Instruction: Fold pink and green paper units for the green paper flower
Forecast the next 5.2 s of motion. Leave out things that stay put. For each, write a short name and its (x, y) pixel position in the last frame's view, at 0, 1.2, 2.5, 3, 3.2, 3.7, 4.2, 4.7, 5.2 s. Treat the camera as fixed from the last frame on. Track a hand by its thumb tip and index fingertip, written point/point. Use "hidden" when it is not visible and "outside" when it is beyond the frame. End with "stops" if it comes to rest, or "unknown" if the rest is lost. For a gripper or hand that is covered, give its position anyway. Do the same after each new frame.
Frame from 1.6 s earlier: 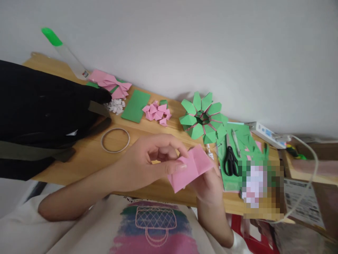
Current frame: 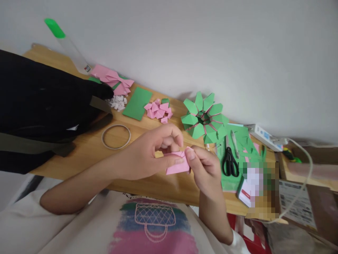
pink folded paper: (178, 162) (177, 143) (202, 109) (203, 106) (204, 105) (206, 101) (213, 113) (218, 126) (219, 128)
left hand: (181, 156)/(179, 151) (177, 148)/(178, 141) (207, 104)/(200, 113) (208, 113)/(202, 104) (210, 110)/(205, 103) (205, 110)/(204, 114) (215, 112)/(216, 125) (212, 115)/(218, 138) (226, 116)/(217, 140)
right hand: (185, 153)/(189, 173) (178, 151)/(172, 156) (206, 106)/(202, 119) (202, 110)/(203, 117) (204, 111)/(204, 116) (208, 108)/(203, 117) (215, 114)/(214, 131) (230, 117)/(217, 137) (229, 117)/(221, 138)

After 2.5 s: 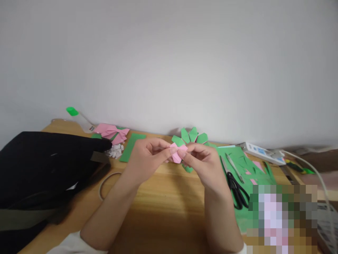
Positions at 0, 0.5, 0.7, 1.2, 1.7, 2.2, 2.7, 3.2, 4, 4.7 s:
pink folded paper: (178, 152) (179, 149) (179, 148) (180, 145) (185, 155) (189, 167) (189, 169) (188, 153) (188, 152) (186, 157)
left hand: (180, 148)/(178, 155) (183, 154)/(177, 147) (183, 152)/(179, 146) (181, 151)/(180, 156) (186, 154)/(188, 165) (183, 159)/(189, 179) (190, 159)/(189, 181) (188, 160)/(187, 180) (187, 156)/(185, 167) (183, 155)/(179, 174)
right hand: (177, 151)/(181, 159) (177, 153)/(182, 156) (179, 154)/(182, 156) (181, 151)/(181, 157) (187, 155)/(191, 169) (195, 158)/(191, 176) (195, 158)/(195, 176) (191, 154)/(191, 173) (192, 153)/(187, 171) (193, 154)/(193, 177)

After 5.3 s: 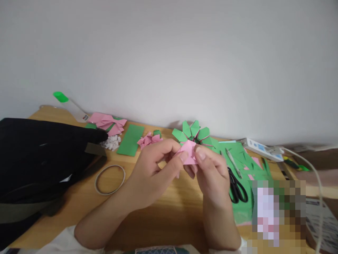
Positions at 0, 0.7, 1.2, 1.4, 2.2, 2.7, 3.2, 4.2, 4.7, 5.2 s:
pink folded paper: (189, 152) (191, 160) (189, 158) (188, 147) (190, 158) (188, 154) (186, 154) (189, 154) (190, 156) (176, 190)
left hand: (185, 153)/(181, 172) (187, 158)/(183, 179) (186, 157)/(183, 175) (180, 150)/(187, 154) (188, 155)/(185, 171) (183, 152)/(180, 173) (184, 154)/(181, 171) (184, 153)/(178, 175) (187, 155)/(181, 175) (175, 194)/(170, 214)
right hand: (197, 150)/(196, 175) (207, 158)/(200, 181) (194, 160)/(201, 182) (203, 148)/(193, 166) (202, 150)/(194, 174) (198, 153)/(191, 172) (189, 156)/(193, 175) (186, 159)/(189, 169) (191, 160)/(189, 168) (184, 193)/(186, 207)

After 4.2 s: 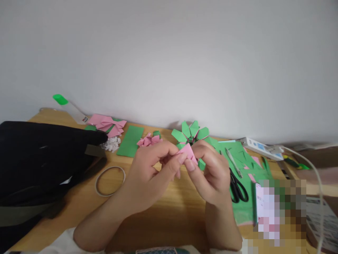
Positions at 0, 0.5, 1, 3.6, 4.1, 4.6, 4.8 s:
pink folded paper: (187, 154) (189, 156) (175, 190) hidden hidden hidden hidden
stack of green paper sheets: (130, 141) (130, 141) (130, 141) hidden (137, 178) (173, 203) (169, 201)
left hand: (182, 153)/(177, 175) (186, 156)/(180, 175) (174, 194)/(170, 214) unknown
right hand: (185, 159)/(188, 169) (189, 160)/(187, 168) (183, 193)/(186, 208) (140, 180)/(141, 177) (149, 184)/(154, 165) (182, 193)/(180, 197) (182, 192)/(182, 193)

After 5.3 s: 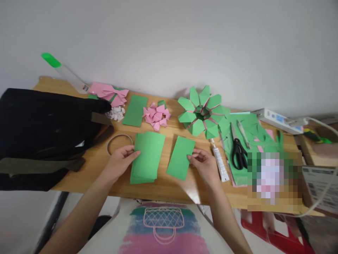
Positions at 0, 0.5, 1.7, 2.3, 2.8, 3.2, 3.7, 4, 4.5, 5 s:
stack of green paper sheets: (147, 157) (146, 158) (149, 154) (164, 162) (163, 161) (161, 160) (160, 160) (152, 154) (138, 152) (136, 152)
green paper sheet: hidden hidden (186, 157) (189, 150) hidden hidden hidden hidden hidden hidden
green paper sheet: hidden hidden hidden (171, 161) (183, 155) (186, 148) hidden hidden hidden hidden
green paper sheet: hidden hidden hidden hidden hidden hidden (171, 159) (183, 155) (185, 148) (185, 148)
green paper sheet: hidden hidden hidden hidden hidden hidden hidden (168, 152) (168, 152) (157, 148)
left hand: (146, 152)/(143, 153) (143, 152)/(141, 153) (148, 148)/(145, 150) (164, 155)/(162, 158) unknown
right hand: (187, 155)/(189, 154) (185, 151)/(188, 155) (189, 148)/(196, 146) (178, 154)/(182, 160) (188, 150)/(192, 159) (175, 153)/(178, 154) (178, 154)/(188, 167) (188, 151)/(192, 160) (161, 163)/(164, 145) (156, 163)/(155, 150)

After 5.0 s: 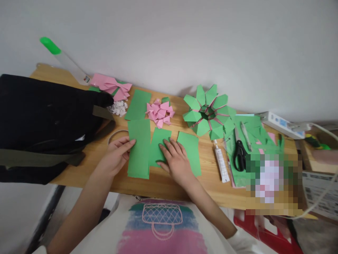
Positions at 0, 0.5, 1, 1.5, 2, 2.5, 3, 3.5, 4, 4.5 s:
stack of green paper sheets: (139, 149) (163, 155) (157, 155) (160, 157) (158, 155) (153, 150) (153, 150) (154, 150) (154, 150) (120, 148)
green paper sheet: hidden (168, 155) (172, 156) (187, 154) hidden hidden hidden hidden hidden hidden
green paper sheet: hidden hidden hidden (170, 157) (186, 153) (178, 160) (179, 158) (179, 158) (179, 158) (166, 157)
left hand: (142, 142)/(138, 143) (162, 149)/(157, 150) (164, 152)/(161, 150) (161, 152)/(158, 149) (156, 146)/(152, 152) (144, 133)/(148, 130) (133, 122)/(139, 119) (147, 153)/(151, 142) (152, 162)/(154, 148) (108, 158)/(119, 145)
right hand: (158, 161)/(157, 148) (177, 150)/(178, 153) (183, 151)/(183, 156) (184, 151)/(187, 148) (189, 149)/(194, 147) (186, 147)/(186, 153) (188, 150)/(189, 144) (173, 160)/(177, 146) (175, 161)/(185, 143) (169, 163)/(176, 151)

